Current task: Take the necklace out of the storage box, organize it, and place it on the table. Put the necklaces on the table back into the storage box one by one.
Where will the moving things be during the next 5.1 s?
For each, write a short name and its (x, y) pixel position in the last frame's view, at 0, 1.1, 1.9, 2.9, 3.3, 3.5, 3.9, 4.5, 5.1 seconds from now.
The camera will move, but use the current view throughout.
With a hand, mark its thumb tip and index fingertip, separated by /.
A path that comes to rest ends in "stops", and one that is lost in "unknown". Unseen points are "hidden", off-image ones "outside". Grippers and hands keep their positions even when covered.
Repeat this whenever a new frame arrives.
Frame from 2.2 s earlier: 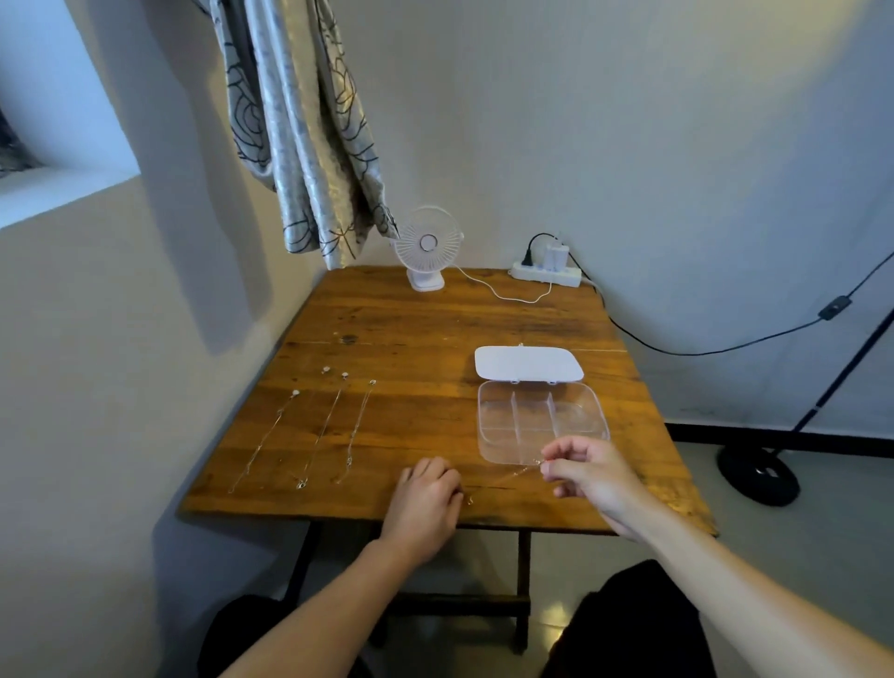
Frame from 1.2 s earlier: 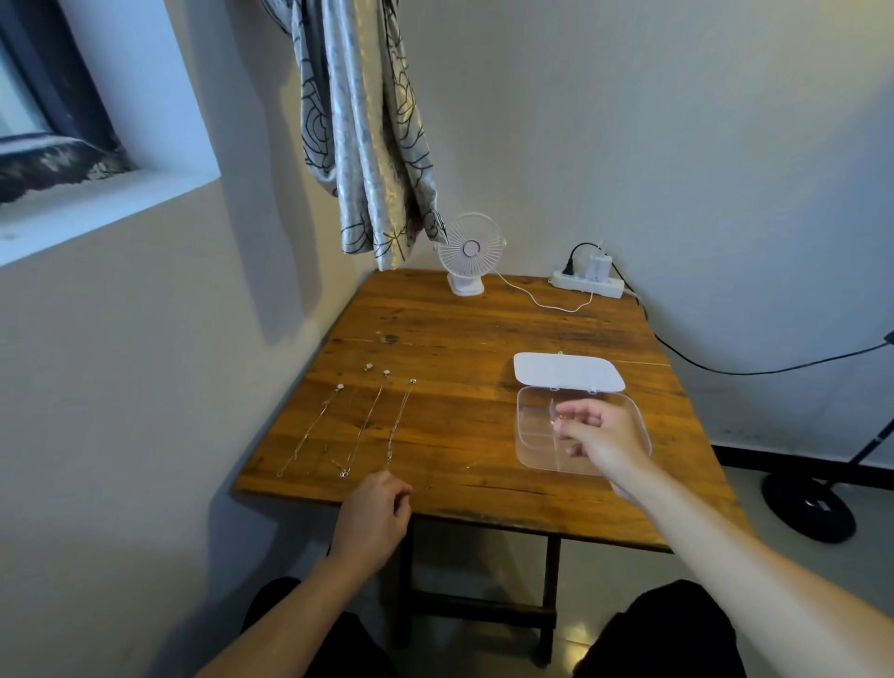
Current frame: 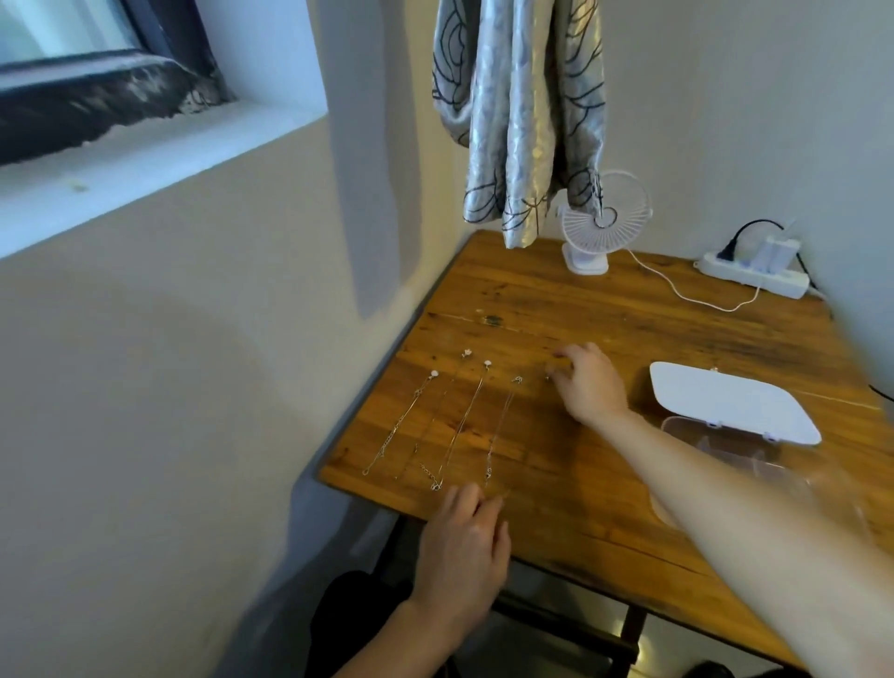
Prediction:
gold necklace with red charm: (525, 433) (531, 427) (531, 427) (531, 427) (531, 427) (529, 433) (625, 447) (860, 504) (829, 538)
silver link necklace: (400, 421) (445, 397) (728, 511) hidden hidden hidden (694, 526) stops
left hand: (512, 517)/(511, 490) (463, 357)/(457, 368) (758, 468)/(762, 465) (468, 477)/(417, 433) (458, 498)/(399, 445) (458, 497)/(402, 445) (472, 494)/(411, 429) (729, 532)/(713, 472) (719, 532)/(720, 495)
right hand: (551, 366)/(554, 352) (558, 463)/(544, 443) (835, 541)/(851, 510) (570, 464)/(569, 433) (524, 442)/(523, 429) (529, 437)/(529, 441) (643, 371)/(621, 379) (874, 413)/(869, 409) (821, 493)/(820, 495)

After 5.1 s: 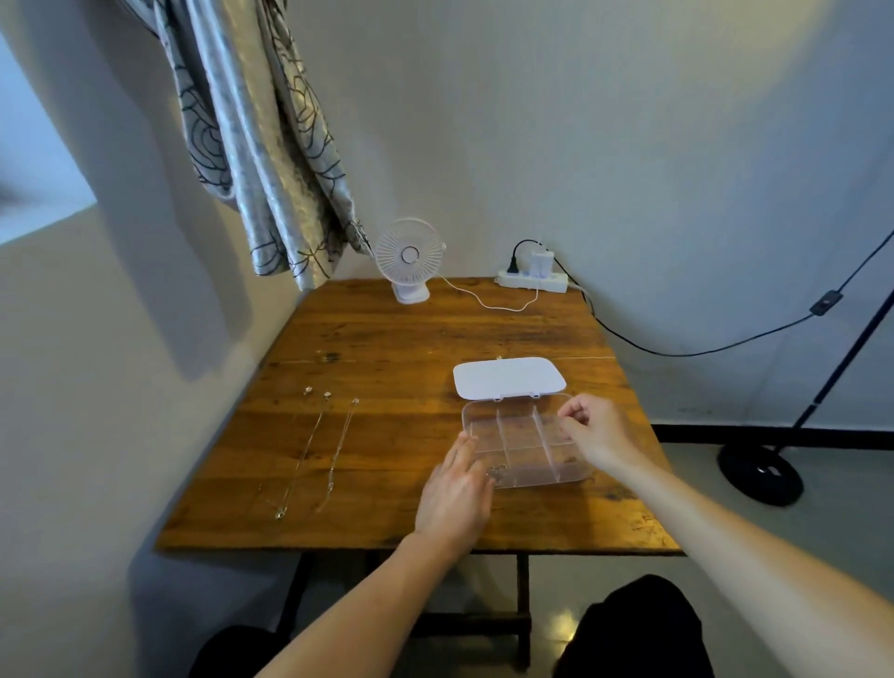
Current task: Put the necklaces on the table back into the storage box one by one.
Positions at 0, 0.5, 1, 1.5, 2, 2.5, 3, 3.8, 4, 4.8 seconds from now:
thin dark chain necklace: (285, 443) (285, 443) (286, 442) (290, 423) (446, 421) (497, 409) (488, 424) (473, 430) stops
short silver chain necklace: (338, 447) (338, 447) (338, 447) (338, 447) (338, 447) (338, 447) (338, 447) (338, 447) (340, 450) (429, 405)
left hand: (495, 469)/(496, 443) (305, 442)/(303, 427) (286, 444)/(274, 444) (293, 402)/(288, 410) (446, 366)/(449, 370) (503, 363)/(503, 365) (494, 410)/(490, 407) (302, 498)/(259, 475) (298, 508)/(255, 475) (323, 498)/(283, 457)
right hand: (561, 421)/(557, 423) (383, 470)/(377, 461) (366, 488)/(373, 459) (368, 493)/(374, 462) (557, 408)/(570, 384) (569, 435)/(582, 416) (569, 436)/(586, 416) (368, 451)/(368, 429) (334, 463)/(328, 432) (415, 356)/(407, 367)

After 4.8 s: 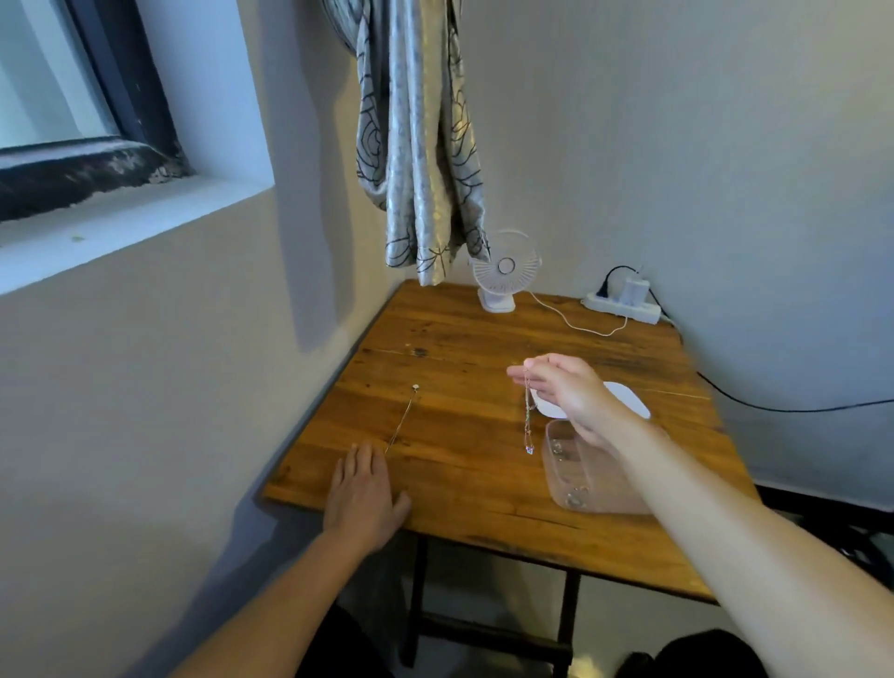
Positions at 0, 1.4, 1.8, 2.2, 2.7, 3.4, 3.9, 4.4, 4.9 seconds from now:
short silver chain necklace: (528, 412) hidden (631, 460) stops
long silver pendant necklace: (400, 426) (400, 426) (390, 436) (400, 444) (424, 459) (553, 438) (727, 459) (736, 493) (736, 500)
left hand: (412, 483)/(378, 438) (472, 455)/(466, 430) (317, 486)/(302, 468) (362, 442)/(363, 430) (394, 411)/(401, 404) (486, 387)/(495, 394) (666, 387)/(686, 386) (694, 437)/(703, 440) (663, 396)/(661, 391)
right hand: (525, 362)/(515, 371) (551, 401)/(546, 404) (359, 478)/(377, 488) (408, 492)/(418, 496) (450, 491)/(456, 490) (611, 475)/(613, 464) (743, 528)/(742, 531) (733, 554)/(736, 559) (727, 508)/(732, 506)

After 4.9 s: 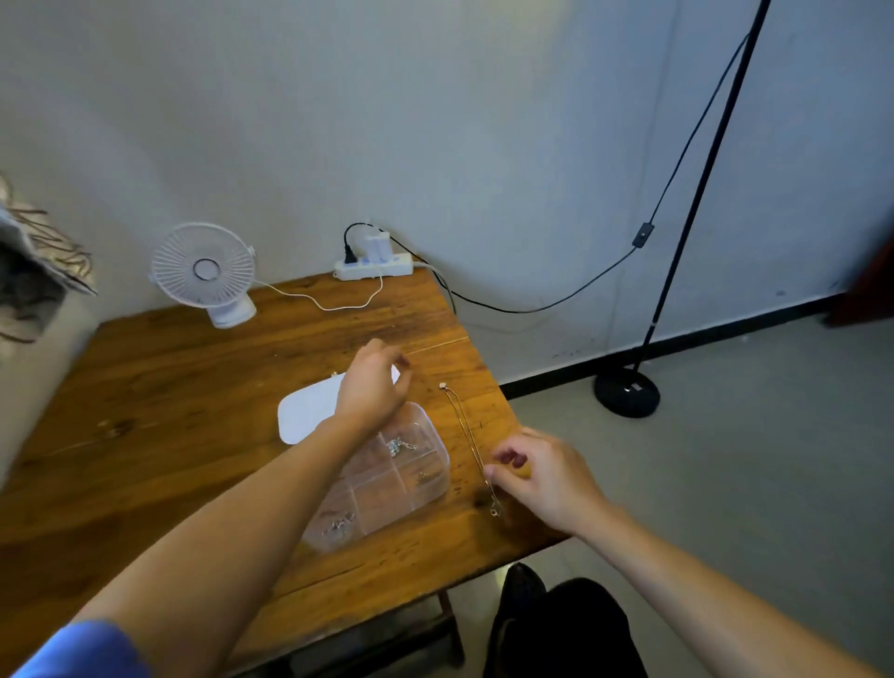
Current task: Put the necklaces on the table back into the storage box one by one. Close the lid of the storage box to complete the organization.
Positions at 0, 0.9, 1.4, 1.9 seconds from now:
clear storage box with white hinged lid: (372, 459) (348, 455) (328, 478) (326, 491)
left hand: (406, 369)/(406, 362) (241, 500)/(257, 471) (230, 491)/(264, 477) (262, 519)/(262, 487)
right hand: (483, 469)/(490, 461) (387, 385)/(388, 376) (400, 411)/(380, 410) (368, 492)/(378, 449)

